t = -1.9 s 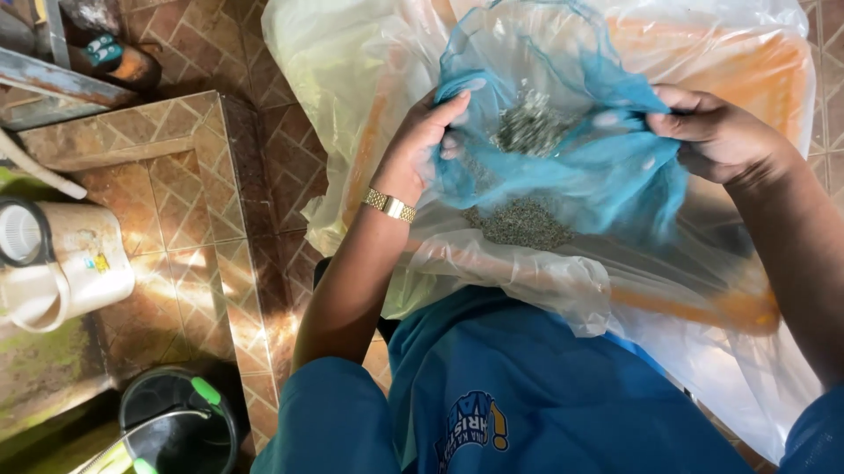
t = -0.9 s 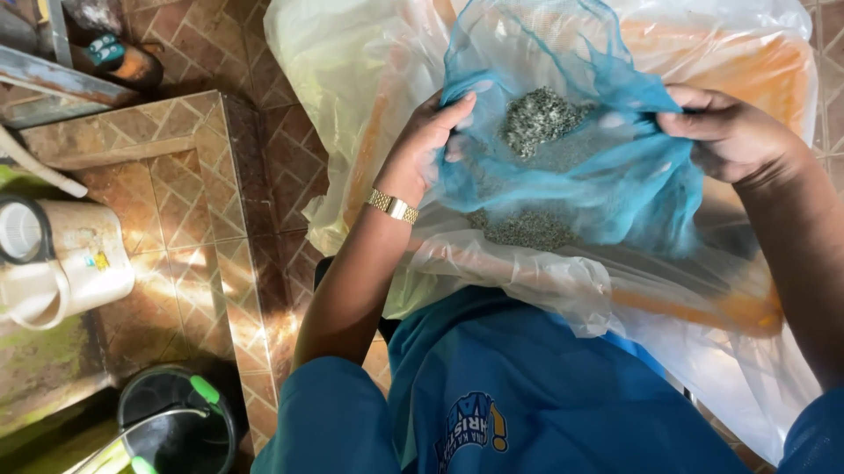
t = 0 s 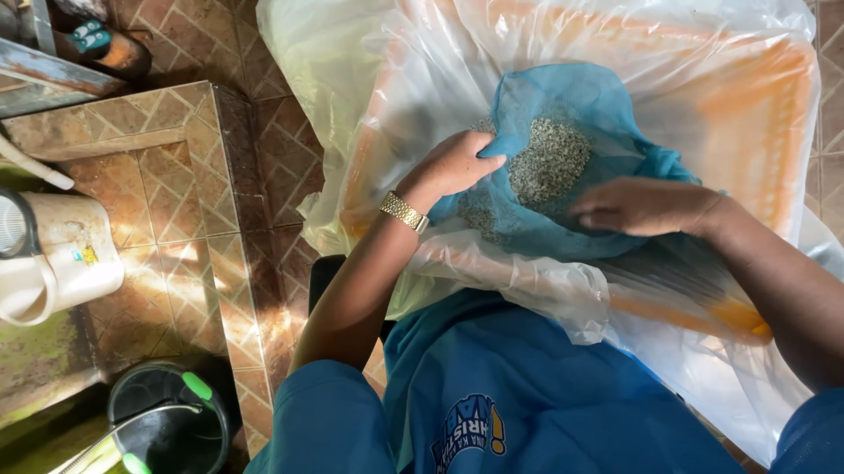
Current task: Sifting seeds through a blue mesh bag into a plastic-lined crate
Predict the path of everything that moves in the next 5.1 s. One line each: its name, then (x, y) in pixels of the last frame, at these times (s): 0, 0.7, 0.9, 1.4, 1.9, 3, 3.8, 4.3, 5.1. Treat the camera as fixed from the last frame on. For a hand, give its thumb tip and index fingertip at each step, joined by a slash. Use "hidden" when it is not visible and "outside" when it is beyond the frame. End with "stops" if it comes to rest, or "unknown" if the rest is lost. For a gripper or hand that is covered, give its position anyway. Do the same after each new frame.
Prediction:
pile of grey-white seeds: (549, 158) (545, 158) (541, 171) (540, 174) (540, 174) (543, 174) (548, 162) (543, 176) (542, 164)
left hand: (502, 156)/(476, 161) (500, 153)/(494, 166) (501, 155)/(496, 166) (498, 154)/(496, 161) (499, 153)/(497, 163) (497, 151)/(495, 161) (499, 150)/(497, 160) (497, 152)/(493, 164) (498, 147)/(496, 155)
right hand: (581, 222)/(569, 223) (545, 193)/(542, 185) (549, 164)/(552, 165) (556, 150)/(563, 147) (552, 147)/(575, 152) (562, 144)/(566, 151) (541, 194)/(541, 188) (559, 149)/(573, 151) (522, 194)/(523, 190)

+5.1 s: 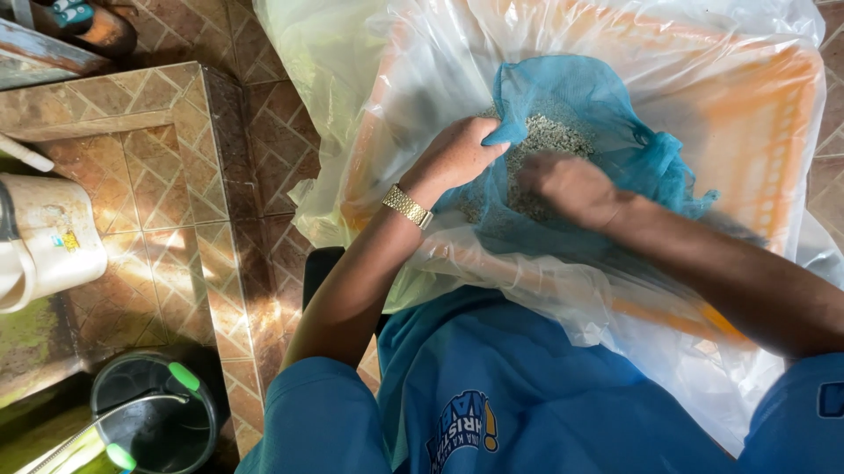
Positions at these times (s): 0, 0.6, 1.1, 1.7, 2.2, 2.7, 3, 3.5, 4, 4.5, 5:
right hand: (523, 190)/(525, 186) (557, 135)/(568, 132) (524, 208)/(527, 198) (553, 147)/(557, 140) (520, 188)/(508, 165) (532, 195)/(533, 193) (550, 154)/(554, 157) (554, 172)/(569, 157) (539, 167)/(529, 160) (556, 139)/(562, 133) (536, 162)/(541, 154)

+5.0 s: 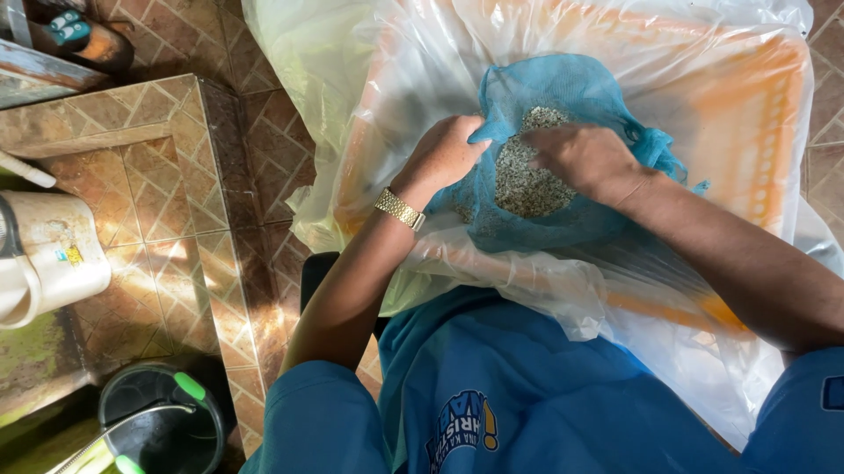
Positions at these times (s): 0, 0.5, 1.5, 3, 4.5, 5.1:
left hand: (484, 139)/(483, 152) (481, 140)/(481, 151) (484, 142)/(483, 148) (485, 141)/(486, 147) (484, 143)/(485, 135) (482, 143)/(484, 144)
right hand: (527, 160)/(533, 151) (533, 153)/(539, 154) (545, 135)/(530, 125) (523, 197)/(523, 151) (544, 142)/(546, 140) (540, 157)/(544, 154)

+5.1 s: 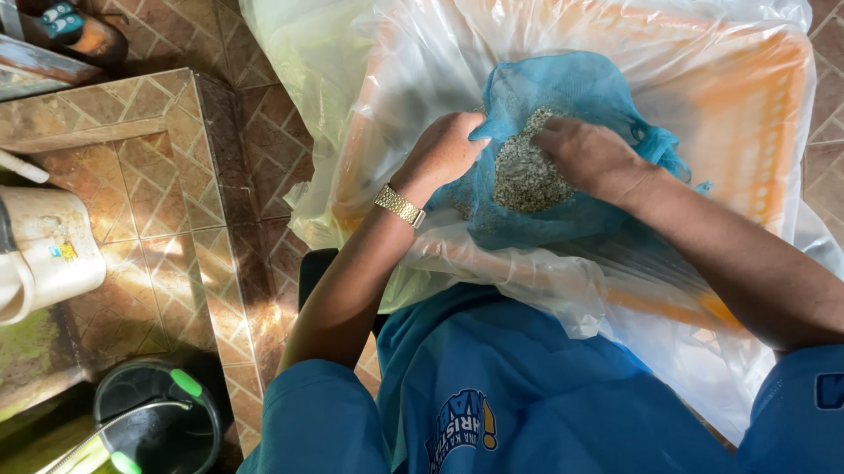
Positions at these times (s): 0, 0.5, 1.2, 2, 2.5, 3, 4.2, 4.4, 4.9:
right hand: (542, 155)/(546, 152) (519, 209)/(523, 193) (547, 141)/(556, 138) (516, 203)/(509, 197) (548, 149)/(548, 144) (516, 202)/(506, 181) (539, 145)/(559, 137) (524, 192)/(541, 158) (544, 150)/(549, 153)

